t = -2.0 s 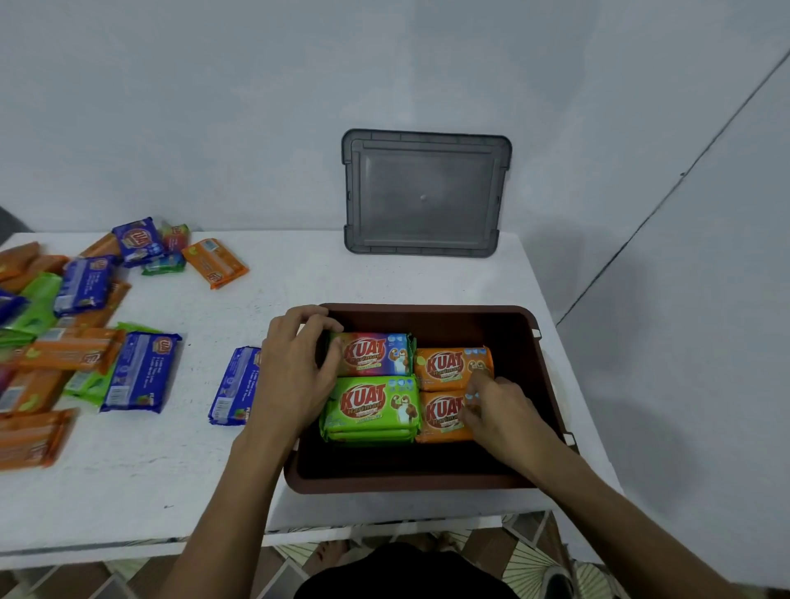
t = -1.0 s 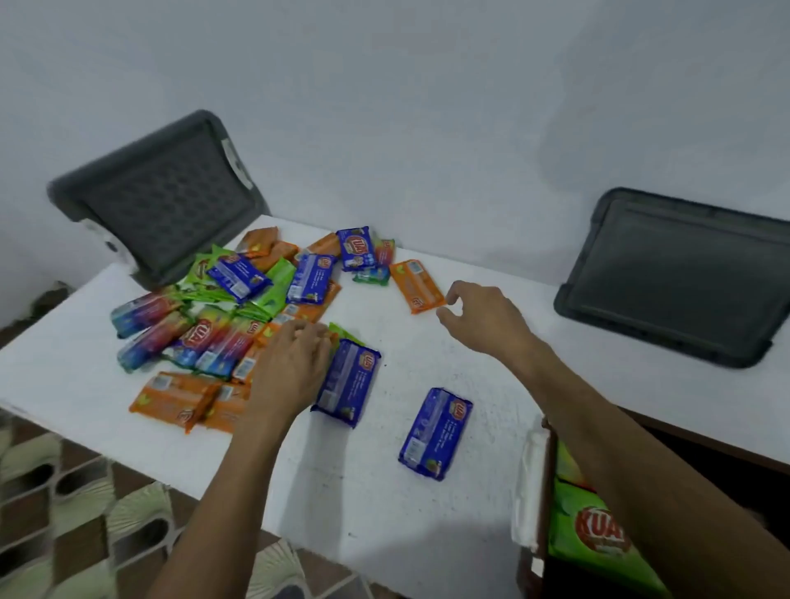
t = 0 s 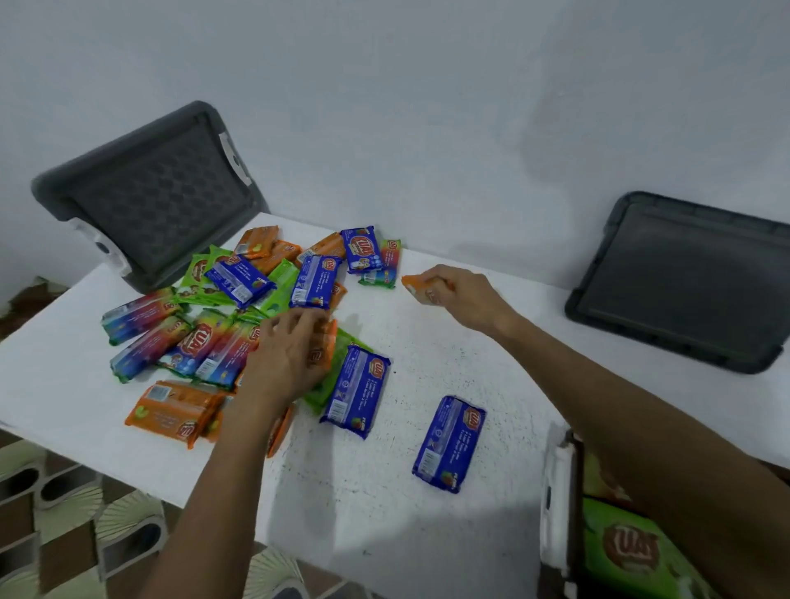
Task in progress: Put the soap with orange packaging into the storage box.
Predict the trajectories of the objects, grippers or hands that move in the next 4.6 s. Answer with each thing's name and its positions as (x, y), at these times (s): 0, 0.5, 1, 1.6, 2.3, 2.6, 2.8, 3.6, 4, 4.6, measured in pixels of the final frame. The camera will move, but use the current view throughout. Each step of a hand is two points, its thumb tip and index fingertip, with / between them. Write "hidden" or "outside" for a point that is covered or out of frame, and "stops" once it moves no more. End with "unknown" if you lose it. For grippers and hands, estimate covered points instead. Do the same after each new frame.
orange soap packet: (422, 288) (534, 312) (783, 439) outside (748, 537) (758, 544) (773, 548) stops
orange soap packet: (311, 343) (398, 324) (590, 387) (640, 429) (639, 431) (648, 436) (661, 448) outside outside outside
left hand: (330, 366)/(322, 312) (401, 349)/(394, 300) (574, 421)/(578, 374) (613, 447)/(653, 421) (619, 451)/(645, 416) (628, 452)/(660, 419) (640, 468)/(671, 428) (638, 483)/(644, 447) (631, 486)/(625, 450) (627, 488)/(621, 456)
right hand: (437, 279)/(420, 280) (553, 315)/(550, 290) (758, 458)/outside outside (775, 538)/(770, 523) (781, 541)/(775, 520) outside outside outside outside/(776, 577)

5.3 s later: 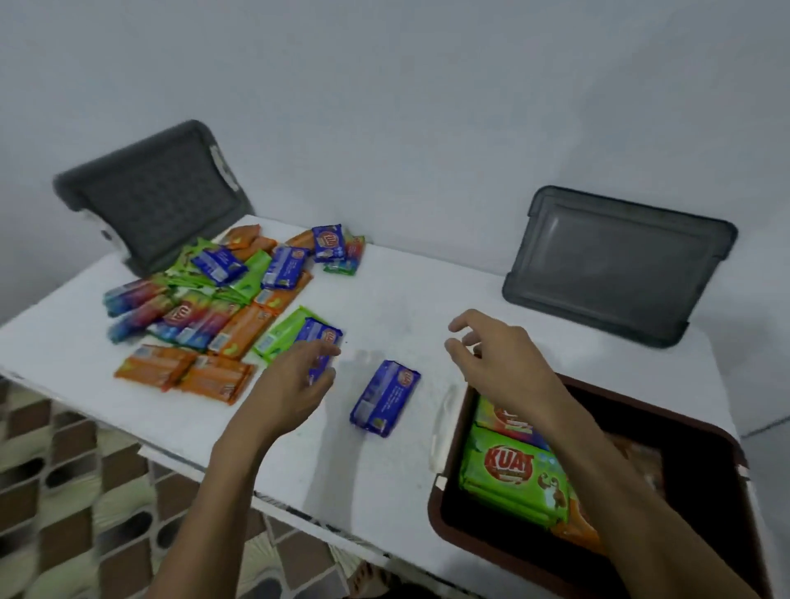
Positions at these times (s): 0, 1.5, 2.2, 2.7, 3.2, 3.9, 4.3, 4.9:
orange soap packet: (242, 330) (239, 317) (379, 294) (585, 394) (622, 452) (606, 449) stops
orange soap packet: (217, 377) (228, 386) (287, 311) (448, 342) (517, 369) (523, 375) (575, 400) (646, 500)
left hand: (331, 368)/(339, 352) (231, 404)/(233, 356) (287, 336)/(262, 289) (429, 351)/(439, 320) (501, 371)/(511, 340) (507, 376)/(520, 345) (561, 406)/(568, 365) (509, 388)/(529, 372)
right hand: (448, 338)/(446, 328) (244, 340)/(221, 296) (389, 298)/(369, 274) (607, 394)/(597, 370) (645, 451)/(635, 437) (633, 463)/(629, 432) (616, 423)/(626, 389) (686, 511)/(677, 482)

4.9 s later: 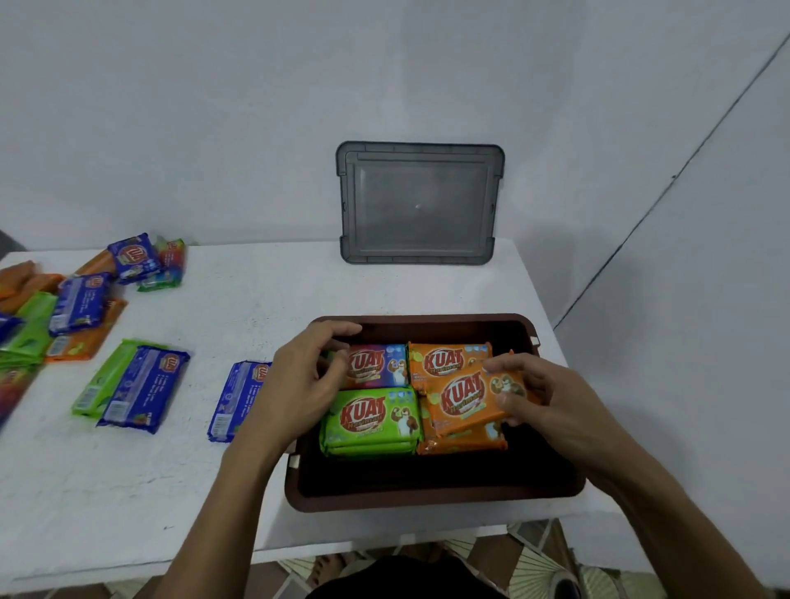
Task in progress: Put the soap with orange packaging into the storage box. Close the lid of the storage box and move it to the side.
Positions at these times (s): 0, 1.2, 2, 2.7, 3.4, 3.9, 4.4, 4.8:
orange soap packet: (474, 395) (460, 418) (460, 418) (460, 418) hidden hidden hidden hidden
brown storage box: (431, 414) (431, 414) (431, 414) (431, 414) hidden hidden hidden (434, 504)
grey box lid: (418, 204) (418, 204) (423, 203) (430, 298) (430, 401) (433, 403) stops
left hand: (343, 347)/(357, 325) (364, 275)/(373, 263) (334, 175)/(353, 209) (323, 280)/(307, 251) (312, 382)/(306, 358) (315, 387)/(282, 361) (364, 404)/(312, 372) (383, 534)/(357, 372)
right hand: (497, 392)/(487, 372) (482, 243)/(483, 249) (510, 184)/(492, 214) (528, 279)/(520, 256) (539, 393)/(530, 362) (541, 392)/(554, 376) (519, 399)/(535, 370) (486, 517)/(478, 403)

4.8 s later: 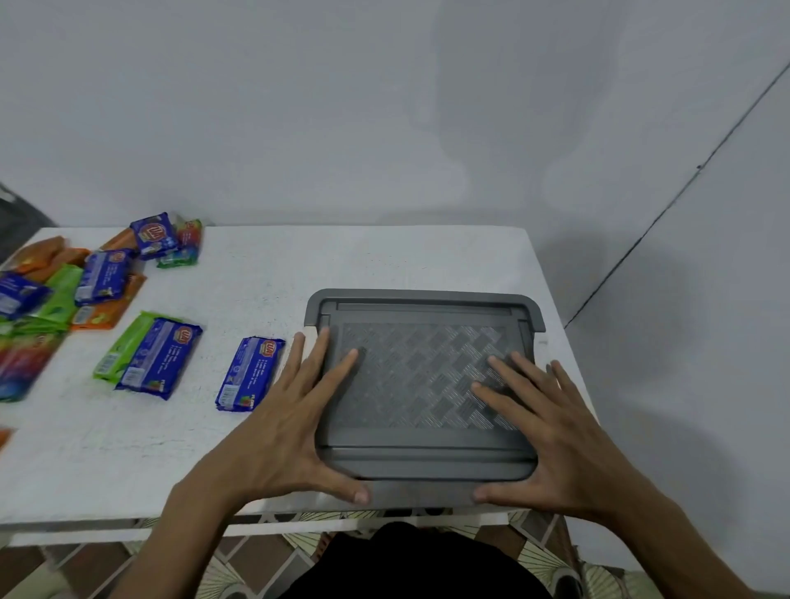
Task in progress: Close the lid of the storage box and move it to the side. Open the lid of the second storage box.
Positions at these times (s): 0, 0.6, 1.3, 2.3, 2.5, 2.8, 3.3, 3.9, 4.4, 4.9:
brown storage box: (423, 475) (429, 359) (442, 239) (403, 253) stops
grey box lid: (425, 380) (430, 286) (439, 187) (421, 199) stops
grey box lid: (17, 216) (17, 216) (17, 216) (17, 216) (17, 216) outside outside outside (26, 197) (277, 258)
left hand: (371, 498)/(354, 345) (385, 369)/(367, 275) (403, 245)/(383, 203) (136, 252)/(131, 238) outside outside outside outside outside (49, 238)/(58, 264)
right hand: (474, 491)/(473, 383) (476, 367)/(473, 299) (470, 245)/(470, 210) (218, 202)/(225, 174) (73, 188)/(82, 163) outside outside outside outside (247, 181)/(290, 194)

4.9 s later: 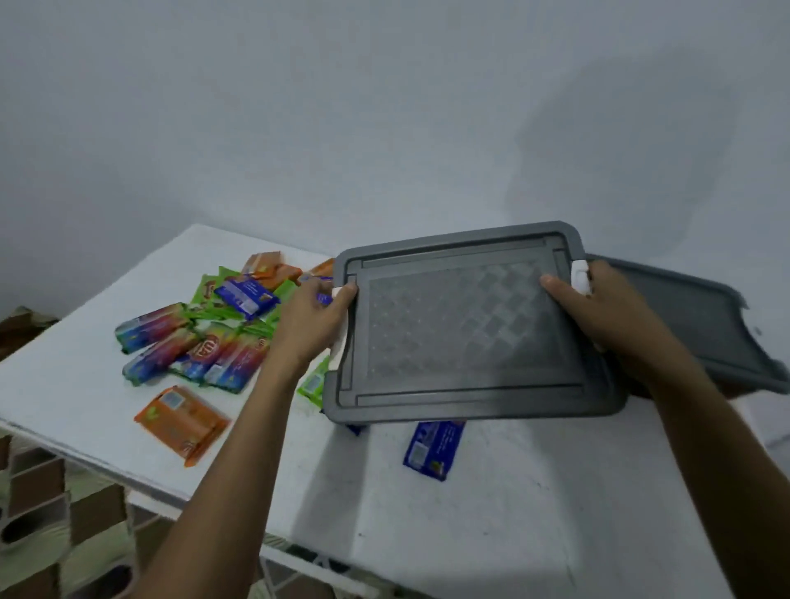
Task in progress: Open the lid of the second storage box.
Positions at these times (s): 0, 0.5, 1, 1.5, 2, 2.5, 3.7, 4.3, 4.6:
grey box lid: (467, 324) (609, 464) (548, 485) (542, 489) (543, 489) (564, 478) (611, 297) (586, 348) (589, 348)
left hand: (355, 279)/(342, 298) (490, 387)/(466, 395) (459, 398)/(430, 394) (424, 404)/(444, 423) (419, 401)/(420, 403) (442, 395)/(437, 408) (505, 287)/(503, 258) (517, 339)/(504, 308) (502, 352)/(485, 317)
right hand: (542, 273)/(560, 288) (715, 422)/(734, 433) (662, 475)/(666, 498) (696, 492)/(651, 518) (707, 503)/(695, 508) (755, 504)/(739, 517) (741, 337)/(751, 308) (677, 389)/(686, 368) (688, 398)/(694, 380)

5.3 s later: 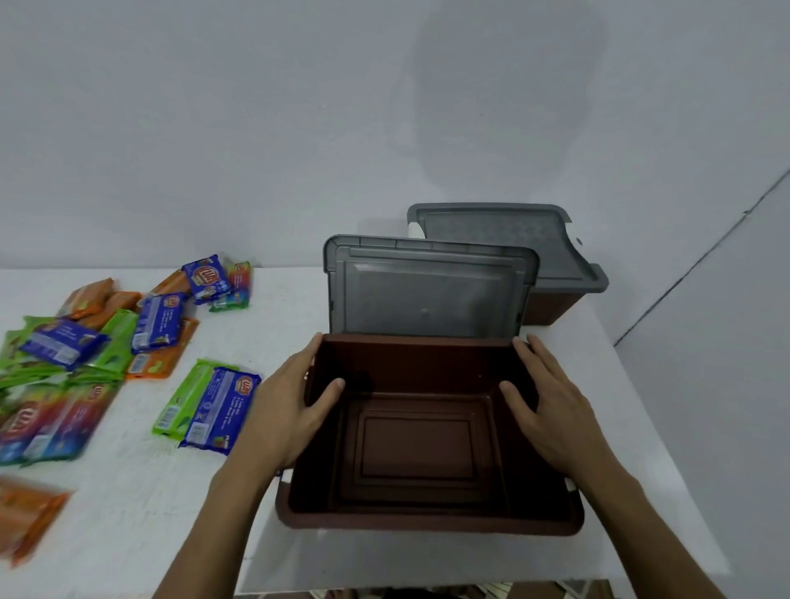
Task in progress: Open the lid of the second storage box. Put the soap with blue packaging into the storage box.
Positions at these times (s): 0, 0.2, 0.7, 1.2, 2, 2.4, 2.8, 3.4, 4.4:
brown storage box: (426, 435) (438, 415) (438, 416) (432, 410) stops
blue soap packet: (286, 452) (286, 452) (286, 452) (286, 452) (279, 448) (257, 421) (267, 344) (437, 339) (385, 382)
blue soap packet: (222, 409) (222, 409) (222, 409) (222, 409) (210, 405) (200, 401) (189, 356) (287, 328) (299, 367)
left hand: (340, 378)/(318, 326) (351, 355)/(339, 310) (331, 354)/(329, 321) (214, 403)/(210, 377) (241, 451)/(209, 404) (229, 435)/(205, 396) (192, 376)/(185, 351) (282, 356)/(287, 307) (285, 341)/(287, 308)
right hand: (504, 382)/(518, 333) (517, 367)/(528, 323) (502, 365)/(510, 331) (272, 384)/(265, 341) (271, 472)/(258, 401) (255, 423)/(248, 396) (283, 334)/(273, 322) (447, 317)/(419, 308) (391, 371)/(387, 360)

